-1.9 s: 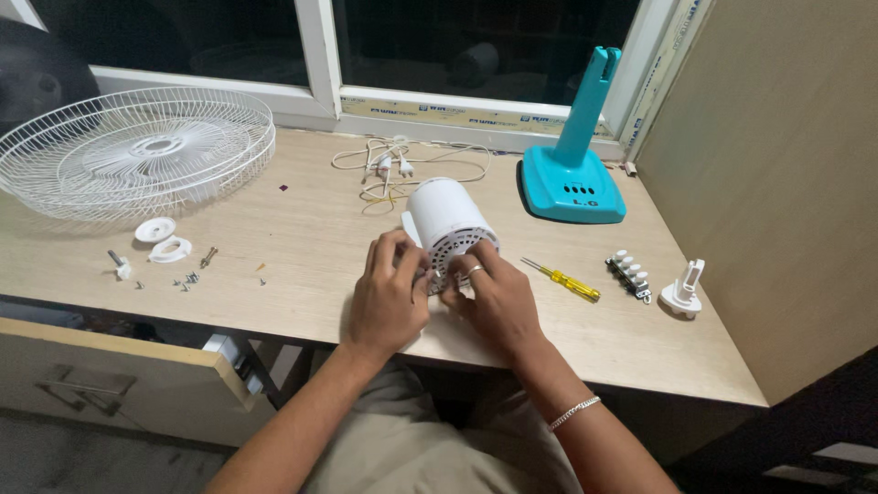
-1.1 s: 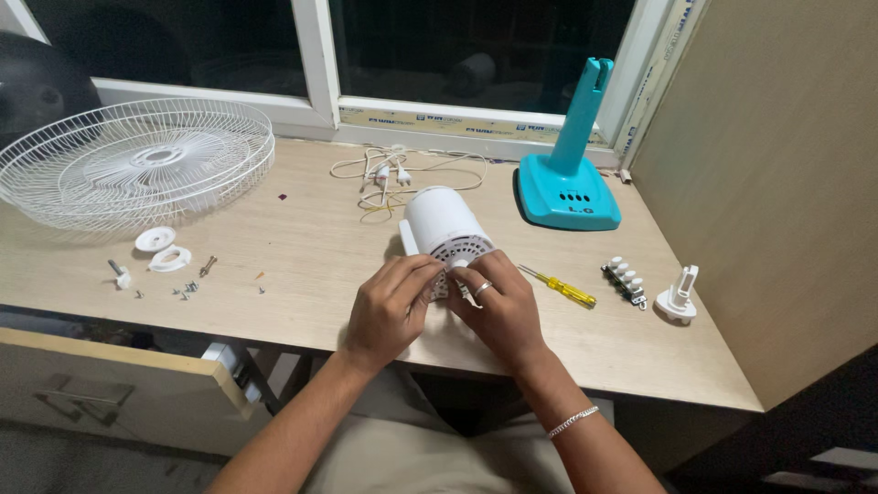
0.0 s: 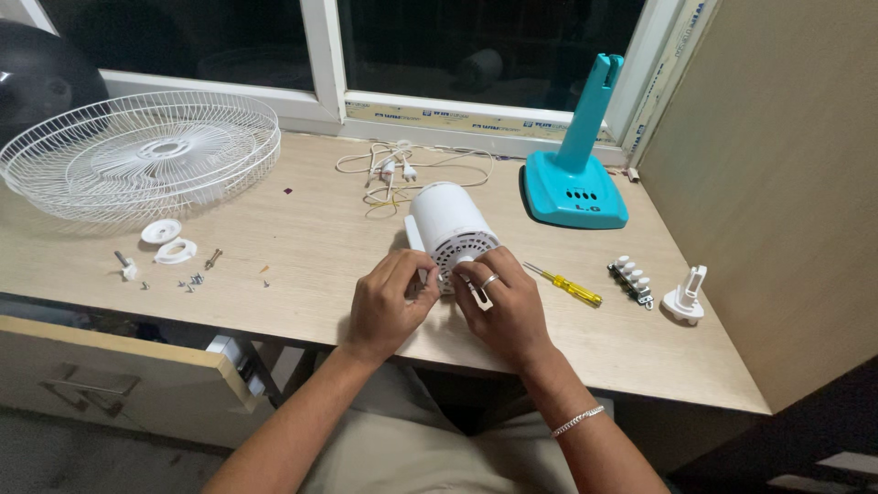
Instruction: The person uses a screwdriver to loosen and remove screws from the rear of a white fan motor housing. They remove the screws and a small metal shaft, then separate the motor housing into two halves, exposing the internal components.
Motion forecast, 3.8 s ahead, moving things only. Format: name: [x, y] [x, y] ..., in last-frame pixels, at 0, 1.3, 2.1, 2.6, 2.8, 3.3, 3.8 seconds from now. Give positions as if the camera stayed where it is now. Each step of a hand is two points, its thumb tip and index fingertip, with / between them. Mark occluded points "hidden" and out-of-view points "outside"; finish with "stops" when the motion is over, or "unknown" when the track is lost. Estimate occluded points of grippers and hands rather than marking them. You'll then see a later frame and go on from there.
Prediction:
left hand: [437, 273]/[430, 269] [354, 252]/[352, 247] [180, 285]/[178, 281] [177, 294]/[172, 288] [178, 299]/[169, 284] [182, 302]/[170, 292] [179, 299]/[169, 292]
right hand: [454, 280]/[459, 268] [419, 289]/[413, 269] [331, 298]/[334, 280] [329, 301]/[333, 284] [331, 300]/[334, 284] [334, 300]/[335, 285] [336, 307]/[338, 288]

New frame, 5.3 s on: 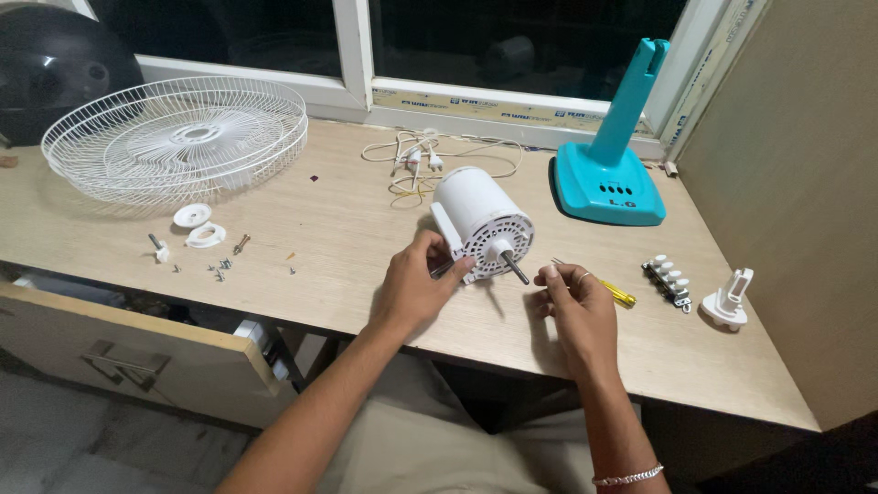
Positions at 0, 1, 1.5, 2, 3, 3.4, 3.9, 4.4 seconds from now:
left hand: [473, 260]/[450, 253] [461, 260]/[452, 265] [468, 267]/[457, 268] [471, 268]/[455, 271] [473, 271]/[455, 274] [476, 271]/[457, 277] [474, 273]/[453, 277] [469, 265]/[453, 268]
right hand: [550, 270]/[541, 274] [526, 250]/[528, 248] [501, 250]/[507, 247] [500, 245]/[508, 246] [497, 251]/[506, 247] [500, 257]/[508, 243] [502, 257]/[510, 244] [517, 248]/[522, 243]

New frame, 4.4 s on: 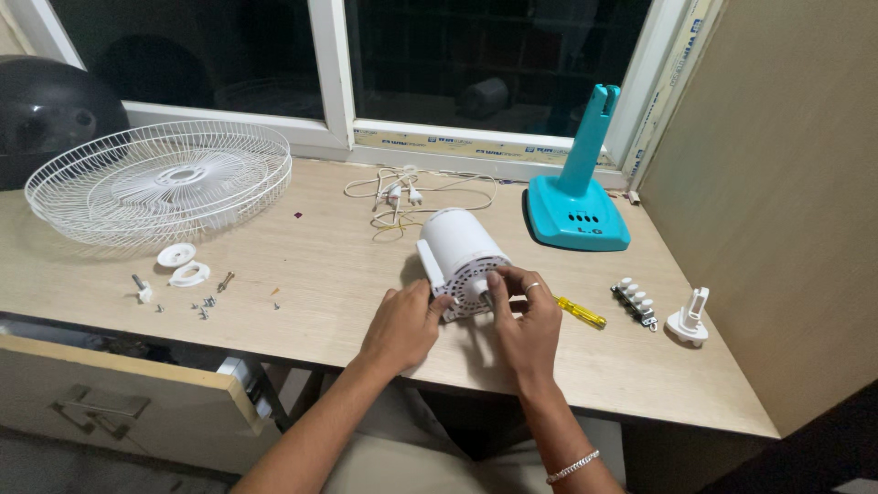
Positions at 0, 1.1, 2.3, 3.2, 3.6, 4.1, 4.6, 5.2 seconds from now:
white fan motor housing: [462, 261] [463, 261] [460, 261] [462, 260] [462, 261] [462, 260] [447, 270] [462, 287]
yellow-handled screwdriver: [573, 310] [544, 285] [521, 312] [505, 294] [501, 292] [509, 300] [507, 310] [535, 342]
left hand: [450, 295]/[435, 298] [472, 308]/[448, 241] [462, 310]/[429, 239] [465, 307]/[435, 236] [465, 308]/[436, 238] [466, 309]/[437, 237] [454, 324]/[427, 251] [463, 341]/[443, 263]
right hand: [492, 278]/[497, 273] [554, 293]/[546, 295] [505, 301]/[504, 295] [503, 297]/[506, 286] [507, 305]/[502, 285] [492, 296]/[497, 294] [488, 309]/[493, 299] [513, 324]/[519, 324]

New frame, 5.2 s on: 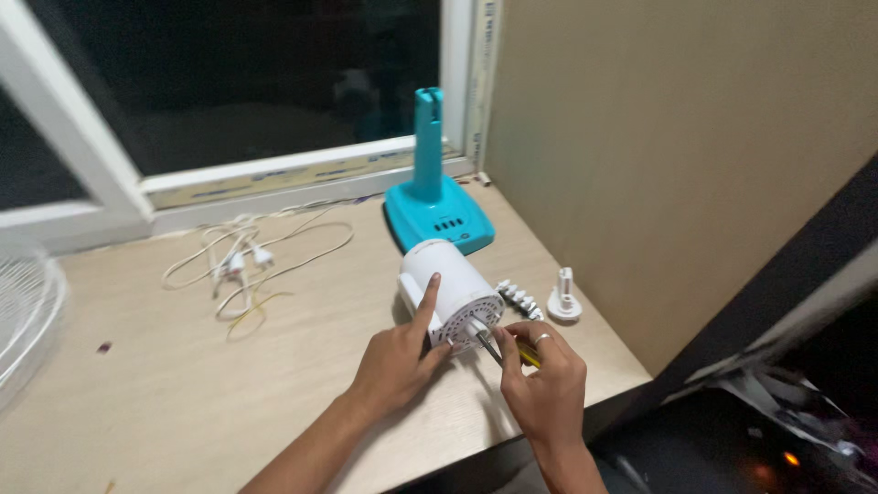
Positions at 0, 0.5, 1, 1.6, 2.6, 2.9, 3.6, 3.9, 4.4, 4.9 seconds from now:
white fan motor housing: [450, 294] [429, 315] [405, 330] [402, 332] [399, 332] [380, 323] [366, 321] [362, 332] [364, 348] [367, 353]
yellow-handled screwdriver: [520, 349] [512, 364] [488, 374] [478, 386] [482, 396] [472, 386] [448, 392] [449, 413] [459, 440] [459, 440]
left hand: [451, 347]/[431, 270] [446, 373]/[409, 303] [421, 395]/[382, 317] [425, 389]/[351, 316] [418, 391]/[333, 309] [406, 381]/[313, 302] [395, 391]/[287, 304] [393, 406]/[279, 313] [393, 418]/[276, 328] [393, 425]/[279, 333]
right hand: [500, 330]/[506, 330] [497, 346]/[506, 351] [474, 371]/[478, 360] [466, 376]/[471, 374] [462, 392]/[473, 387] [452, 381]/[461, 374] [448, 404]/[461, 387] [441, 425]/[464, 404] [430, 464]/[446, 416] [453, 452]/[472, 428]

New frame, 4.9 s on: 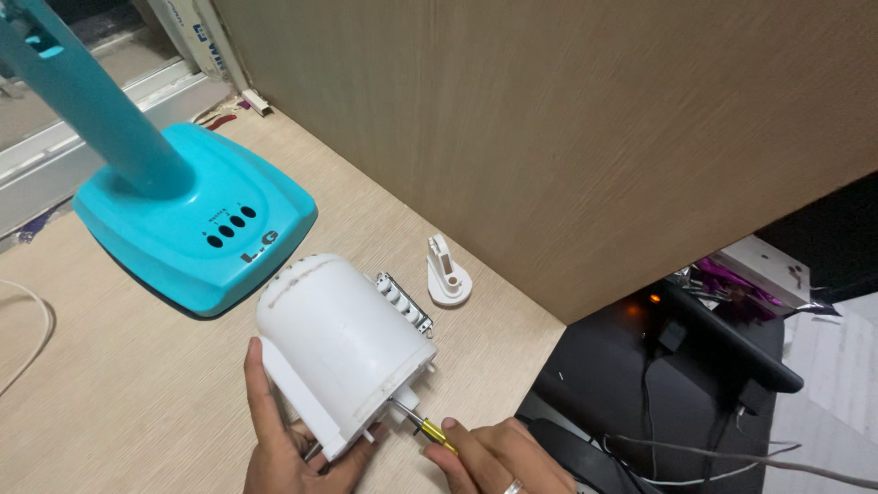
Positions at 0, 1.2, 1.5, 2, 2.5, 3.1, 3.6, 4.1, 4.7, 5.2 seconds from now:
white fan motor housing: [343, 353] [378, 331] [374, 325] [355, 301] [404, 297] [427, 303] [429, 300] [422, 292] stops
yellow-handled screwdriver: [436, 435] [476, 430] [467, 414] [426, 361] [462, 349] [481, 353] [480, 343] [462, 330] [463, 330] [473, 323]
left hand: [372, 423]/[252, 337] [397, 407]/[293, 318] [394, 395]/[299, 304] [369, 362]/[283, 286] [409, 356]/[342, 283] [431, 351]/[391, 317] [432, 345]/[396, 317] [422, 335]/[386, 311] [420, 337]/[391, 304] [397, 329]/[398, 317]
right hand: [430, 447]/[448, 423] [466, 413]/[473, 408] [452, 409]/[454, 392] [411, 360]/[416, 338] [453, 352]/[456, 332] [473, 353]/[473, 354] [464, 334]/[476, 343] [454, 332]/[466, 336] [452, 336]/[462, 322] [469, 328]/[475, 318]

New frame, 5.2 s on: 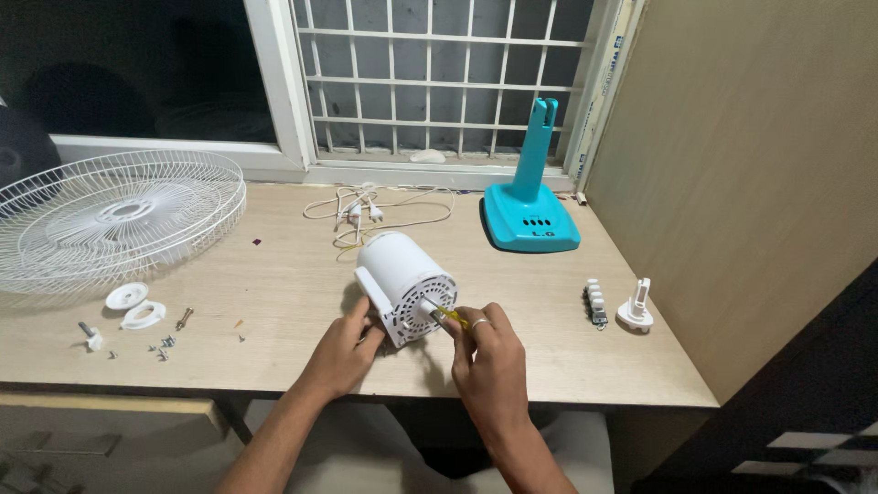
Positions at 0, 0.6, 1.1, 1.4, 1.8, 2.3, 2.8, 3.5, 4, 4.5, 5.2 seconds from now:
yellow-handled screwdriver: [454, 318] [454, 320] [458, 315] [452, 310] [459, 315] [456, 317] [453, 318] [458, 321] [446, 313] [446, 311] [441, 305]
left hand: [381, 327]/[382, 315] [388, 333]/[388, 329] [393, 330]/[385, 326] [390, 323]/[385, 322] [389, 327]/[382, 322] [374, 303]/[353, 274] [406, 324]/[392, 236] [401, 319]/[383, 243] stops
right hand: [451, 323]/[456, 313] [442, 324]/[455, 311] [450, 316]/[465, 320] [451, 315]/[463, 318] [448, 319]/[456, 309] [444, 317]/[452, 302] [447, 325]/[452, 307] [454, 314]/[462, 311] [443, 319]/[451, 310] [445, 321]/[447, 306] [437, 313]/[442, 297]

